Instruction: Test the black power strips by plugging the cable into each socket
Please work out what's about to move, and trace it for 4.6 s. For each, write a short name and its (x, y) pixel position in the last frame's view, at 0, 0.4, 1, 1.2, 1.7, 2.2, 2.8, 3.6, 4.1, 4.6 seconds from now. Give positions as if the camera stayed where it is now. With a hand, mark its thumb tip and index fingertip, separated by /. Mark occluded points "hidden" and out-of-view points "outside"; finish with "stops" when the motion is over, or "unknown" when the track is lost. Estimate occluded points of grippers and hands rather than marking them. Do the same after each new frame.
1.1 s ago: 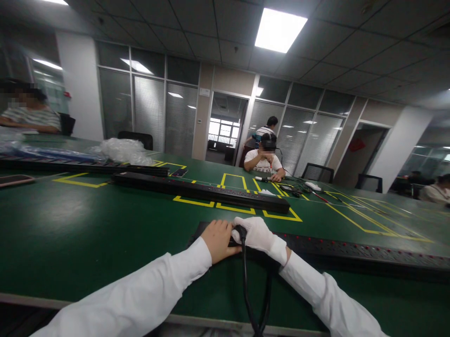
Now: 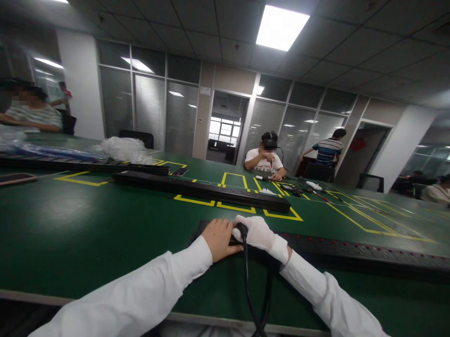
black power cable with plug: (243, 230) (243, 229) (242, 230) (243, 230) (242, 231) (244, 227) (244, 228) (245, 229) (243, 231) (259, 222)
right hand: (236, 229)/(237, 228) (237, 229)/(237, 225) (237, 229)/(238, 226) (236, 229)/(238, 226) (237, 229)/(238, 227) (236, 228)/(237, 225) (236, 227)/(237, 224) (237, 228)/(237, 225) (236, 232)/(238, 226) (251, 217)/(251, 225)

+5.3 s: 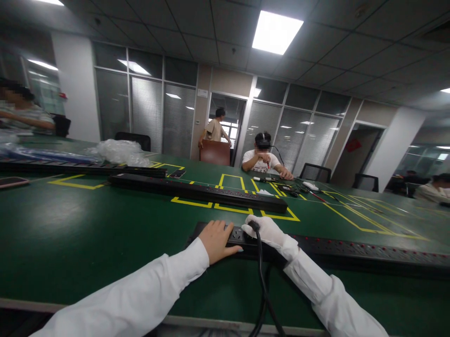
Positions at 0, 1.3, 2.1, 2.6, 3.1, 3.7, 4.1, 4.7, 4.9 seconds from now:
black power cable with plug: (255, 227) (233, 231) stops
long black power strip with red indicators: (318, 251) (298, 249) stops
left hand: (242, 248)/(234, 225) (234, 246)/(228, 216) (232, 247)/(225, 230) stops
right hand: (245, 226)/(249, 228) (226, 228)/(227, 226) (227, 231)/(231, 231) (227, 231)/(231, 230) (226, 232)/(230, 230) (226, 233)/(231, 230) (227, 232)/(231, 230) (227, 231)/(233, 225) (227, 230)/(233, 227)

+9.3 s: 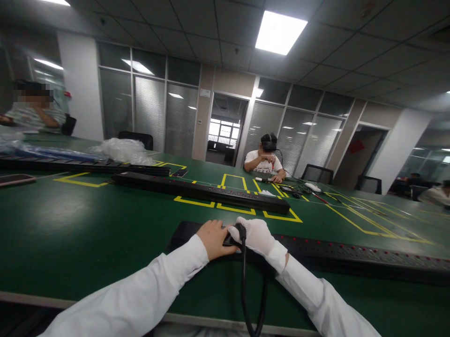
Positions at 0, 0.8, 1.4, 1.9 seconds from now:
black power cable with plug: (241, 231) (244, 229) (248, 226) (261, 224)
right hand: (234, 227)/(240, 228) (234, 225)/(241, 229) (238, 222)/(243, 229) (250, 219)/(256, 228)

